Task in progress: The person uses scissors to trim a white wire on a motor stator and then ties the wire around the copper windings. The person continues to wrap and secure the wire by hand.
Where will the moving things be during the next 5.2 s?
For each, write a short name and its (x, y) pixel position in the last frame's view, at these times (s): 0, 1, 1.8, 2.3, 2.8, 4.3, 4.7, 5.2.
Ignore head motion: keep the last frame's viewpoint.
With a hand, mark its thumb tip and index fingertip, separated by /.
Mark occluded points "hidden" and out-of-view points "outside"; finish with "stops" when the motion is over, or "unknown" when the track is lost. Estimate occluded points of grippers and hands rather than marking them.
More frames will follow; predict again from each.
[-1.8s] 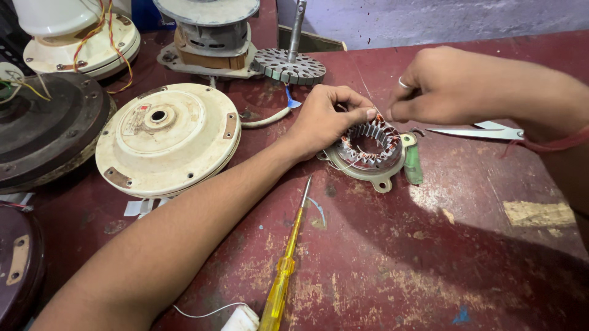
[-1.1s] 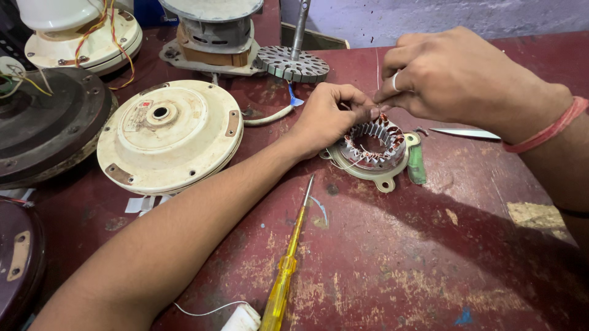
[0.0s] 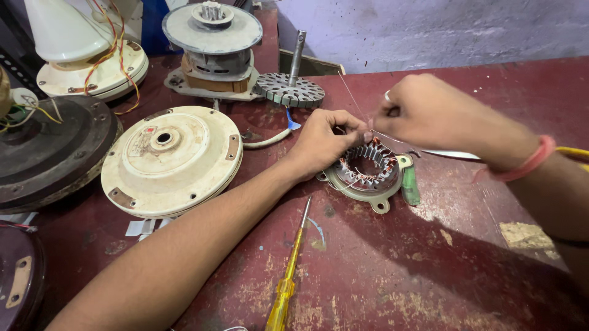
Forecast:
thin white wire: (366, 121) (368, 119) (373, 132) (373, 133) (373, 127) (365, 121) (370, 129) (376, 132)
right hand: (371, 127)/(393, 131) (394, 123)/(376, 126) (394, 132)/(374, 123) (370, 140)/(391, 128) (392, 141)/(404, 138) (377, 128)/(380, 132) (387, 140)/(398, 131) (404, 123)/(391, 118)

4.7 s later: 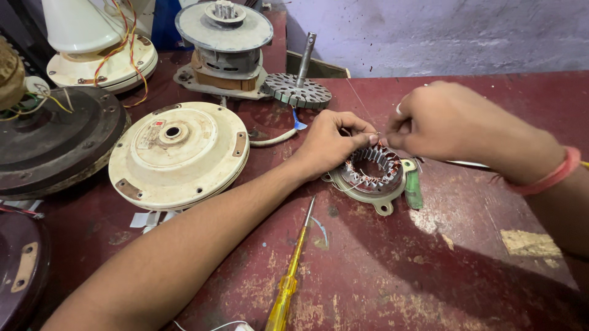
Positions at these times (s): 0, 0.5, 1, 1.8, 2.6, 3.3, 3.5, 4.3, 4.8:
thin white wire: (377, 131) (383, 135) (372, 120) (377, 119) (380, 132) (376, 118) (381, 114) (380, 131) (381, 131)
right hand: (394, 143)/(405, 134) (412, 126)/(399, 121) (402, 127)/(380, 126) (382, 130)/(391, 131) (418, 141)/(422, 144) (405, 124)/(378, 122) (397, 129)/(375, 123) (391, 132)/(398, 126) (425, 139)/(431, 142)

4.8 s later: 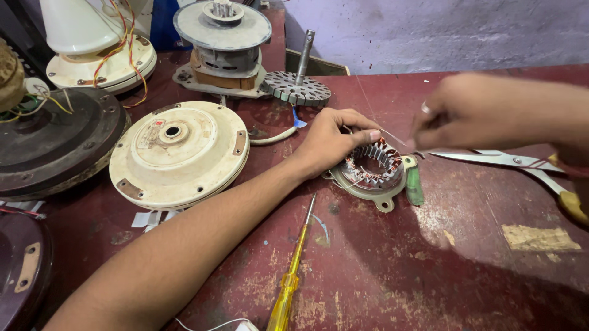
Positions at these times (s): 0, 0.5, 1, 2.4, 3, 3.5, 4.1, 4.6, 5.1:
right hand: (426, 138)/(432, 141) (398, 129)/(383, 124) (390, 137)/(385, 123) (405, 122)/(384, 124) (401, 128)/(380, 123) (384, 131)/(404, 130) (412, 143)/(418, 149) (402, 121)/(381, 125) (391, 132)/(386, 123)

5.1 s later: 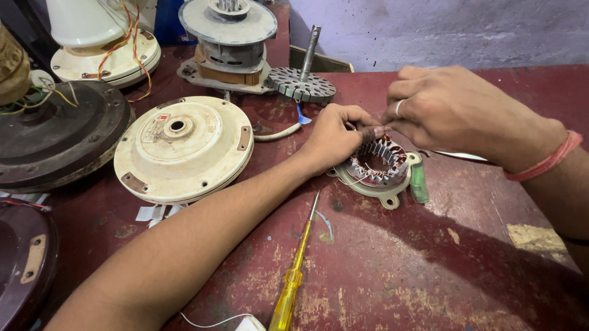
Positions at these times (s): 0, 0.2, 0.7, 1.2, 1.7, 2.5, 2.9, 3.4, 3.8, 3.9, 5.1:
right hand: (398, 128)/(392, 119) (391, 125)/(398, 124) (411, 135)/(415, 132) (410, 119)/(389, 119) (409, 123)/(392, 122) (400, 122)/(403, 124) (405, 142)/(424, 144) (432, 117)/(420, 115) (408, 125)/(380, 119) (410, 124)/(380, 120) (410, 103)/(401, 102)

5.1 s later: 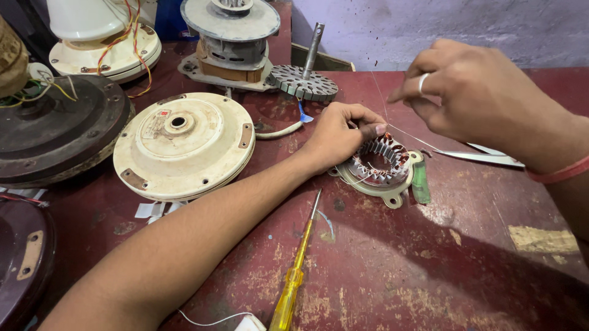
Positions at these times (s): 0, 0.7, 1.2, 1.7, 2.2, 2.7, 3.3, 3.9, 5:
right hand: (413, 101)/(404, 100) (407, 125)/(392, 121) (388, 129)/(399, 118) (406, 109)/(402, 102) (411, 120)/(387, 118) (402, 128)/(394, 120) (393, 121)/(404, 124) (415, 119)/(392, 120) (398, 122)/(411, 122)

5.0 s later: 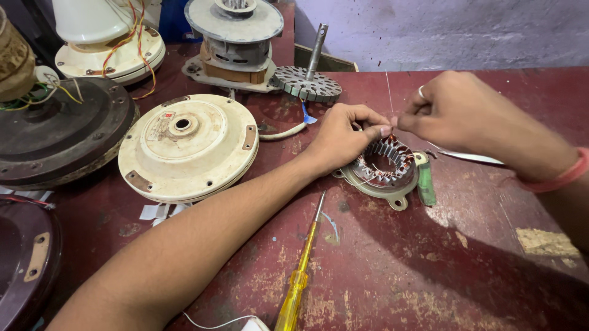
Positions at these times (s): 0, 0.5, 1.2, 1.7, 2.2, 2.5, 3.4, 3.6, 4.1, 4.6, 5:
right hand: (404, 122)/(416, 122) (449, 147)/(457, 151) (436, 139)/(438, 144) (424, 116)/(417, 110) (423, 118)/(397, 121) (421, 121)/(399, 122) (403, 120)/(414, 119) (424, 126)/(429, 116) (420, 119)/(406, 120) (418, 124)/(399, 123) (402, 133)/(408, 120)

